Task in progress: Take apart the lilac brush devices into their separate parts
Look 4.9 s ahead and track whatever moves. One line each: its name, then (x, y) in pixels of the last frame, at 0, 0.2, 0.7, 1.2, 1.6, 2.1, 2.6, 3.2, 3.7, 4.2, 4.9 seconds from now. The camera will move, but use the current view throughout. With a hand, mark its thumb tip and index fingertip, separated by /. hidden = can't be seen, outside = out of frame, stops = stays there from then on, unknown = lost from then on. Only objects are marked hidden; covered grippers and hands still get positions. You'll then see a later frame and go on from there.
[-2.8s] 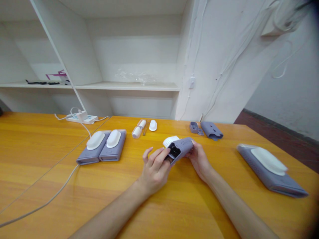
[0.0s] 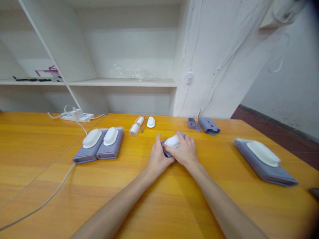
lilac perforated brush housing: (171, 147) (170, 146) (167, 146) (166, 152) (170, 150) (172, 151) (172, 148) (167, 143) (166, 143) (167, 149) (168, 146)
white oval brush head: (172, 141) (172, 140) (167, 140) (163, 141) (170, 139) hidden hidden (166, 136) (164, 135) (165, 136) (167, 135)
lilac end cap with spring plunger: hidden hidden (181, 150) (169, 161) (170, 159) (172, 159) (171, 157) (170, 153) (170, 153) (171, 161) hidden
left hand: (175, 156)/(161, 134) (173, 156)/(164, 135) (161, 150)/(160, 134) (172, 148)/(161, 132) (173, 141)/(171, 138) (176, 138)/(172, 135) (178, 138)/(173, 133) (171, 145)/(163, 125) (171, 145)/(159, 125) (175, 158)/(161, 127) (178, 163)/(162, 127)
right hand: (166, 145)/(178, 131) (165, 144)/(178, 130) (173, 155)/(176, 138) (162, 169)/(170, 145) (161, 163)/(169, 144) (163, 161)/(171, 140) (161, 161)/(170, 147) (165, 156)/(172, 141) (172, 152)/(171, 141) (159, 139)/(168, 137) (166, 137)/(169, 135)

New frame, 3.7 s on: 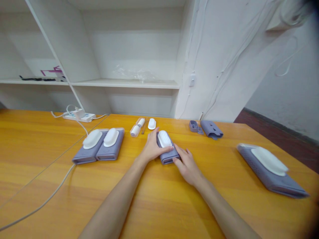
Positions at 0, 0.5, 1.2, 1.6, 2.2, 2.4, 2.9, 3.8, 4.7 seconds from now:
lilac perforated brush housing: (166, 147) (167, 153) (168, 150) (169, 150) (168, 145) (168, 145) (169, 146) (176, 142) (173, 146)
white oval brush head: (164, 139) (165, 140) (168, 138) (169, 138) (168, 137) (168, 137) (171, 139) (179, 135) (174, 138)
lilac end cap with spring plunger: (170, 157) (171, 166) hidden hidden (188, 154) (189, 154) (189, 153) (191, 151) (188, 153)
left hand: (172, 149)/(159, 128) (175, 163)/(162, 130) (178, 168)/(163, 130) (180, 167)/(165, 131) (174, 162)/(164, 131) (173, 161)/(164, 131) (176, 158)/(163, 131) (178, 150)/(170, 138) (171, 142)/(163, 132)
right hand: (172, 156)/(171, 145) (159, 142)/(168, 141) (166, 140)/(170, 138) (168, 139)/(171, 133) (170, 141)/(171, 139) (171, 142)/(170, 139) (169, 149)/(177, 135) (188, 142)/(186, 138) (183, 144)/(181, 141)

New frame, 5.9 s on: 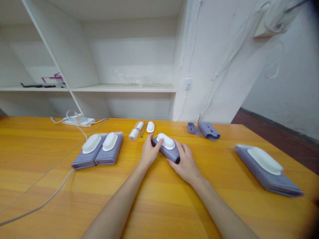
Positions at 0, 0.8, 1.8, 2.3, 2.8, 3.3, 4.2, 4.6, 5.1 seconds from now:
lilac perforated brush housing: (165, 149) (167, 141) (177, 148) (180, 150) (179, 148) (173, 140) (180, 136) stops
white oval brush head: (166, 141) (166, 135) (180, 146) (183, 146) (182, 148) (180, 141) (184, 144) stops
lilac end cap with spring plunger: (174, 157) (164, 153) (176, 163) (180, 164) (179, 162) (172, 154) (174, 151) stops
left hand: (161, 139)/(156, 134) (166, 143)/(164, 135) (186, 176)/(174, 137) (189, 175)/(175, 139) (188, 172)/(173, 136) (180, 158)/(170, 135) (175, 156)/(175, 137) stops
right hand: (170, 158)/(174, 140) (170, 155)/(176, 138) (181, 141)/(181, 134) (189, 136)/(181, 137) (188, 136)/(181, 135) (177, 143)/(180, 135) (182, 141)/(180, 138) (183, 141)/(181, 138) (183, 141)/(181, 140)

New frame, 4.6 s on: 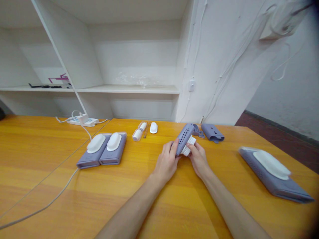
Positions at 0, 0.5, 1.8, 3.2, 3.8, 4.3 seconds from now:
lilac perforated brush housing: (185, 138) (185, 137) (186, 138) (167, 136) (168, 137) (189, 149)
white oval brush head: (189, 146) (189, 147) (189, 147) (196, 141) (183, 147) (175, 146)
lilac end cap with spring plunger: (178, 152) (178, 151) (176, 151) (162, 149) (162, 150) (190, 167)
left hand: (179, 157)/(179, 138) (178, 156)/(179, 138) (177, 155)/(178, 143) (158, 136)/(169, 137) (157, 137)/(172, 139) (178, 148)/(181, 159)
right hand: (187, 142)/(186, 140) (187, 143)/(186, 141) (187, 144)/(184, 143) (201, 139)/(192, 140) (179, 149)/(183, 147) (195, 139)/(191, 141)

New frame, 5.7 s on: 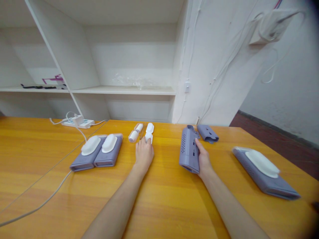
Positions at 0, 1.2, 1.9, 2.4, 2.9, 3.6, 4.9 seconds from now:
lilac perforated brush housing: (189, 148) (186, 148) (172, 137) (169, 135) (166, 138) (165, 137) (155, 135)
lilac end cap with spring plunger: (189, 165) (182, 163) (175, 152) (173, 151) (174, 153) (172, 152) (197, 147)
left hand: (150, 145)/(151, 141) (184, 171)/(176, 146) (175, 151)/(168, 143) (170, 148)/(166, 142) (166, 143)/(166, 141) (165, 142)/(163, 142) (154, 137)/(155, 138)
right hand: (195, 140)/(189, 142) (194, 140)/(195, 138) (176, 149)/(174, 142) (174, 151)/(173, 141) (173, 151)/(171, 141) (172, 151)/(171, 140) (203, 145)/(201, 141)

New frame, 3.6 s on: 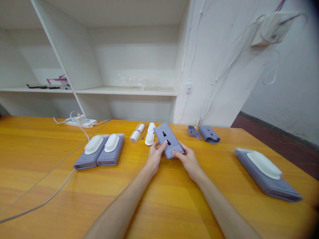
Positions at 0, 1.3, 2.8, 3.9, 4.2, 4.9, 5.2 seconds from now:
lilac perforated brush housing: (167, 137) (157, 135) (178, 145) (205, 128) (210, 127) stops
lilac end cap with spring plunger: (174, 152) (198, 148) (175, 152) (167, 148) (167, 148) (168, 152) (169, 156)
left hand: (166, 142)/(165, 142) (156, 137)/(157, 138) (174, 148)/(174, 144) (163, 140)/(163, 146) (163, 140)/(163, 146) (162, 140)/(164, 146) (165, 146)/(169, 145)
right hand: (173, 151)/(172, 140) (205, 146)/(202, 141) (178, 152)/(184, 140) (202, 132)/(210, 127) (208, 129)/(216, 126) (189, 137)/(191, 133) (169, 145)/(166, 144)

